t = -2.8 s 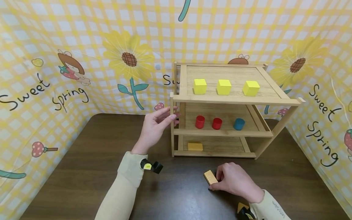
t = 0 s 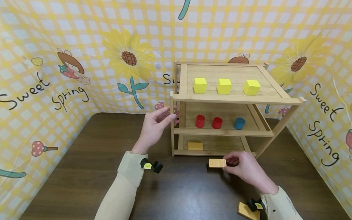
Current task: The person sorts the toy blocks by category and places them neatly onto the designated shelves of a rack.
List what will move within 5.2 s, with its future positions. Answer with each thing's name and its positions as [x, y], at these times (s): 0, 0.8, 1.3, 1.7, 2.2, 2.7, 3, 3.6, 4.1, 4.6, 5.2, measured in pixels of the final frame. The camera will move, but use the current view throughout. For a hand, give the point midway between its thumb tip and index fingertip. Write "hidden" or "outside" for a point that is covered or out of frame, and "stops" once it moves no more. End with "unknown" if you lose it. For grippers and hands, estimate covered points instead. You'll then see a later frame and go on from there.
flat orange rectangular block: [217, 163] [219, 154] [219, 151] [218, 149] [216, 147] stops
right hand: [216, 163] [218, 155] [218, 152] [217, 150] [215, 148] [215, 147] [215, 146] [224, 152] [232, 163] [239, 185] [242, 207]

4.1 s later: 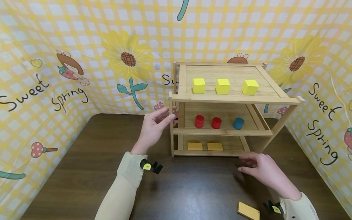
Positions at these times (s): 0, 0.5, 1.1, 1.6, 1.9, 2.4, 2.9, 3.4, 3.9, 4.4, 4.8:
flat orange rectangular block: [249, 211] [249, 211] [248, 211] [247, 207] [242, 197] [235, 181] [235, 174] [234, 168] [234, 168] [234, 167] [236, 162]
right hand: [231, 163] [239, 185] [241, 207] [240, 206] [234, 196] [226, 181] [229, 175] [228, 169] [230, 165] [232, 166] [234, 163]

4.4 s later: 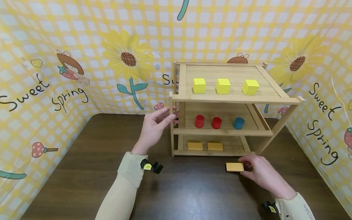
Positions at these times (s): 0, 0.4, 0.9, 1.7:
flat orange rectangular block: [235, 167] [237, 163] [238, 154] hidden
right hand: [232, 166] [234, 163] [237, 154] unknown

